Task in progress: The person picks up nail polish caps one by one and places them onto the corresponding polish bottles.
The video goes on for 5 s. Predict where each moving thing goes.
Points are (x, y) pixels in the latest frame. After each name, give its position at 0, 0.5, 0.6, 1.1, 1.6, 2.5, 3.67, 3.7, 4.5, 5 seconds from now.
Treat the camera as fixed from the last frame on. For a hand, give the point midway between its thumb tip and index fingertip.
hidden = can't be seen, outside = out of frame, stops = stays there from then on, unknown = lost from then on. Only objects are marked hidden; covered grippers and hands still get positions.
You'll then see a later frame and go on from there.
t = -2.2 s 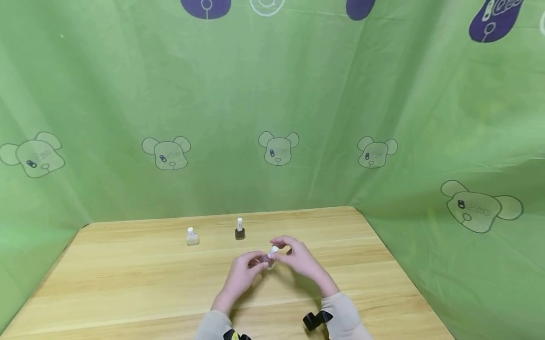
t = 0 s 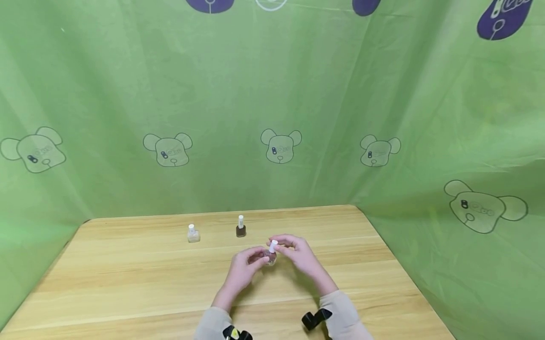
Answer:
mauve nail polish bottle: (271, 257) (270, 256) (271, 256) (270, 254) (272, 258) (272, 254) (272, 252) (272, 252) (276, 249) (281, 243)
white nail polish brush cap: (273, 246) (275, 244) (275, 244) (273, 244) (274, 246) (276, 243) (275, 243) (275, 243) (278, 240) (282, 233)
left hand: (282, 252) (283, 252) (283, 252) (282, 252) (284, 254) (286, 252) (284, 249) (284, 249) (287, 246) (293, 240)
right hand: (285, 241) (287, 242) (287, 242) (285, 242) (286, 243) (288, 241) (286, 238) (286, 238) (297, 232) (319, 222)

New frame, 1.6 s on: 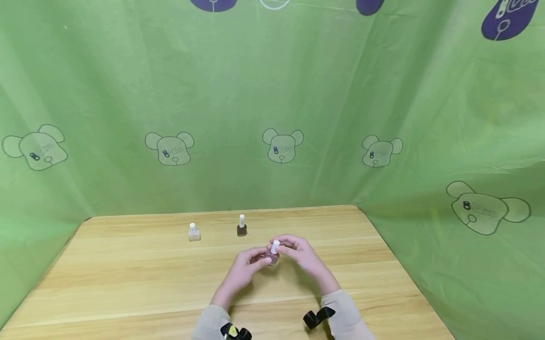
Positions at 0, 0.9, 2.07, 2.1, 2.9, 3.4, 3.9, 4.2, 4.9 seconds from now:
mauve nail polish bottle: (273, 258) (273, 254) (273, 252) (273, 252) (277, 248) (282, 242) (288, 237) (291, 235) (290, 230)
white nail polish brush cap: (275, 246) (277, 242) (276, 242) (276, 242) (279, 240) (283, 233) (289, 229) (292, 227) (291, 223)
left hand: (285, 253) (287, 252) (285, 249) (285, 249) (288, 246) (294, 240) (299, 236) (302, 234) (303, 230)
right hand: (287, 243) (289, 241) (287, 238) (287, 238) (298, 231) (320, 222) (343, 216) (353, 216) (368, 222)

